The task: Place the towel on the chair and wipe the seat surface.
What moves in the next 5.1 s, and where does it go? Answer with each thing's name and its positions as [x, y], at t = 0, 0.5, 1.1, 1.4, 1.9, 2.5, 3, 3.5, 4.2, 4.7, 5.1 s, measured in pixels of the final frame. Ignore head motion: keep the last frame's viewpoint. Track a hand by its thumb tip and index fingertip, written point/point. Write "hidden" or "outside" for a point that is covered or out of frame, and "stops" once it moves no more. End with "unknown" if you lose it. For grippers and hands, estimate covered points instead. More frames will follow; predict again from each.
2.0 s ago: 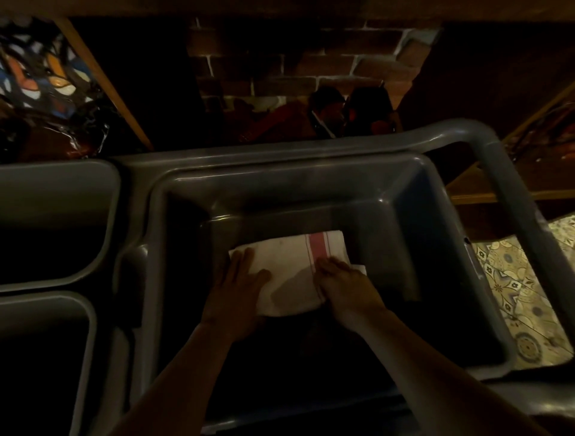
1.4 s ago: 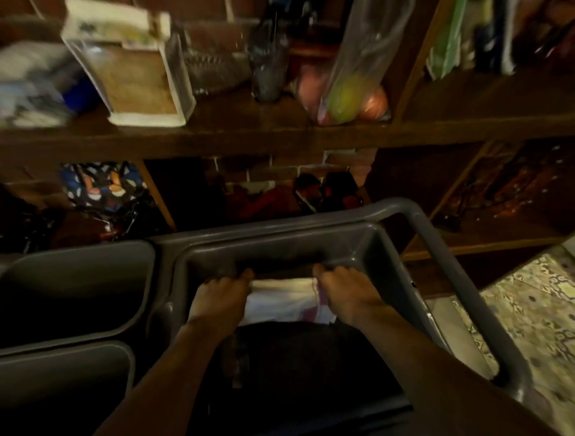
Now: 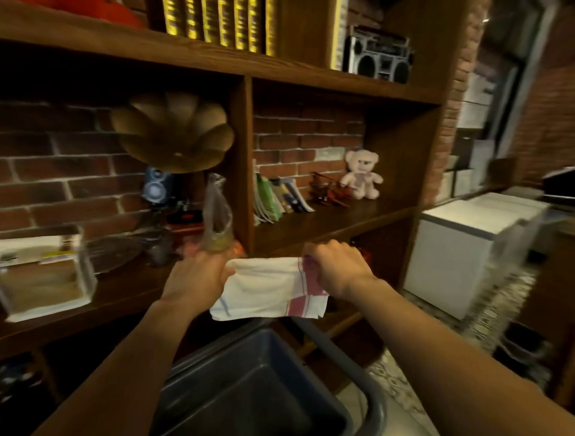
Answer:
white towel with red stripe: [270, 288] [439, 301] outside outside outside outside outside outside outside outside outside
left hand: [235, 265]/[236, 254] [407, 271]/[405, 266] outside outside outside outside outside outside outside outside outside
right hand: [317, 270]/[304, 257] [492, 296]/[480, 282] outside outside outside outside outside outside outside outside outside

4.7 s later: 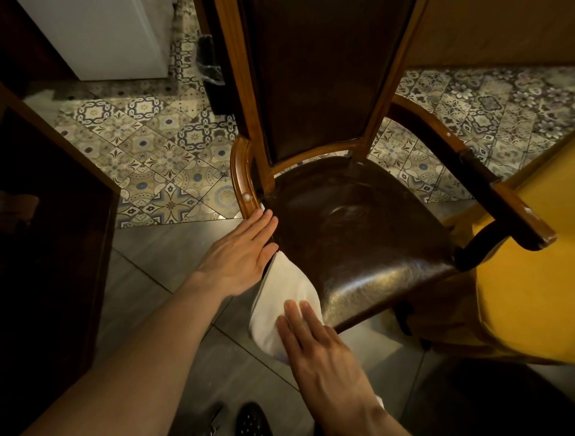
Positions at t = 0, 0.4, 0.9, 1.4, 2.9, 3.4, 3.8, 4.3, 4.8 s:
white towel with red stripe: [285, 307] [291, 320] [293, 328] [326, 377] [241, 181] [235, 167] [229, 148] [237, 175] [242, 192]
left hand: [275, 241]/[275, 213] [275, 241]/[274, 214] [277, 240]/[272, 213] [277, 241]/[272, 214] [295, 245]/[261, 227] stops
right hand: [294, 376]/[289, 331] [297, 365]/[283, 322] [314, 390]/[289, 331] [346, 406]/[318, 367] [266, 211]/[234, 197] [268, 190]/[231, 179] [254, 174]/[221, 154] [264, 205]/[228, 192] [282, 218]/[239, 207]

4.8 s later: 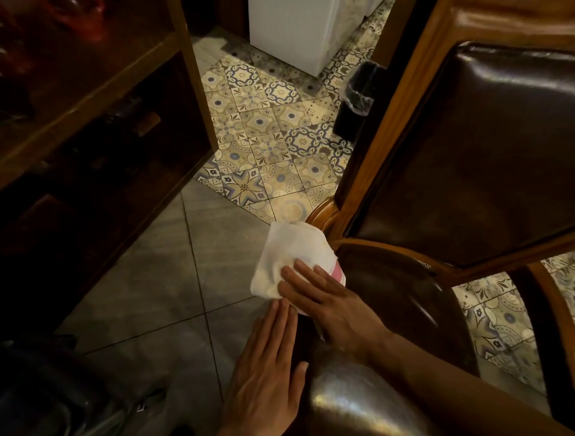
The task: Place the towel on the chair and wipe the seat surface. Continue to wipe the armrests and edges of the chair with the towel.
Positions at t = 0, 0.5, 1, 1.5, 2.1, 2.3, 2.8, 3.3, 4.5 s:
white towel with red stripe: [296, 263] [302, 267] [376, 273] [414, 287] [536, 432] outside hidden hidden outside
left hand: [306, 361]/[289, 313] [307, 362]/[289, 311] [310, 367]/[289, 312] [352, 323]/[335, 255] [570, 325]/outside outside unknown
right hand: [316, 315]/[281, 279] [318, 317]/[287, 286] [381, 302]/[380, 247] [420, 321]/[438, 256] [530, 432]/[532, 390] outside unknown

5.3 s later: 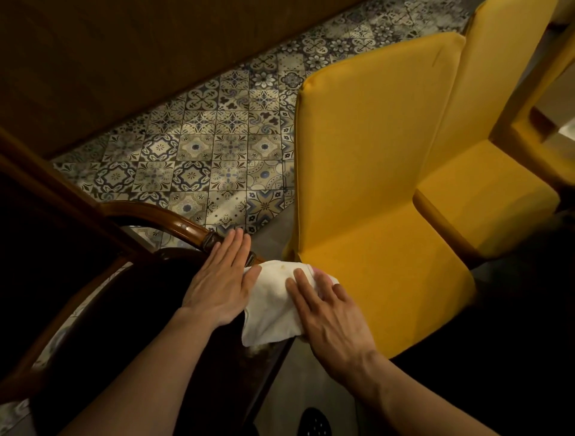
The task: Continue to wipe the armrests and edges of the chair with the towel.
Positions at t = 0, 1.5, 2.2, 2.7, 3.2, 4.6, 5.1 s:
white towel with red stripe: [282, 301] [272, 260] [287, 268] [296, 273] [313, 294] [186, 241] [150, 226]
left hand: [257, 263]/[245, 231] [251, 256]/[249, 232] [258, 258]/[241, 226] [259, 261]/[244, 231] [261, 262]/[243, 231] [258, 275]/[233, 246] [254, 279]/[234, 250]
right hand: [298, 322]/[290, 274] [293, 312]/[294, 248] [289, 318]/[278, 268] [299, 327]/[295, 276] [337, 338]/[341, 310] [222, 232]/[180, 237] [190, 201]/[144, 219]

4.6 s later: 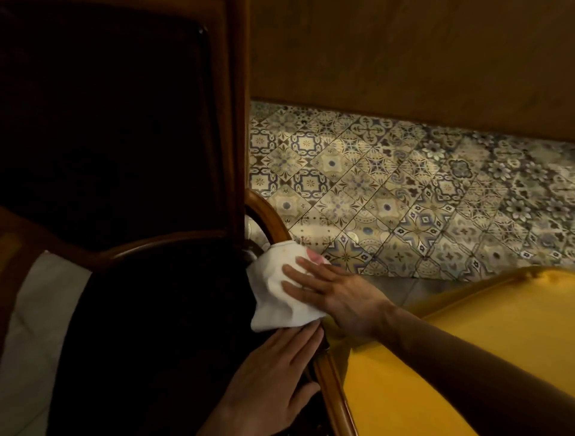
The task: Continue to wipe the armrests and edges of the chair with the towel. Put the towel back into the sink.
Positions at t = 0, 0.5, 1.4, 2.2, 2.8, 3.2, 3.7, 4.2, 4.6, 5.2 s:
white towel with red stripe: [286, 285] [270, 246] [269, 249] [304, 292] [338, 332] [28, 187] hidden hidden hidden hidden
left hand: [321, 383]/[319, 328] [313, 379]/[316, 329] [320, 374]/[321, 326] [324, 362]/[307, 325] [250, 312]/[280, 282] outside unknown
right hand: [318, 302]/[284, 280] [314, 251]/[271, 237] [308, 260]/[273, 240] [339, 306]/[310, 284] [371, 332]/[355, 294] [261, 93]/[270, 98] unknown

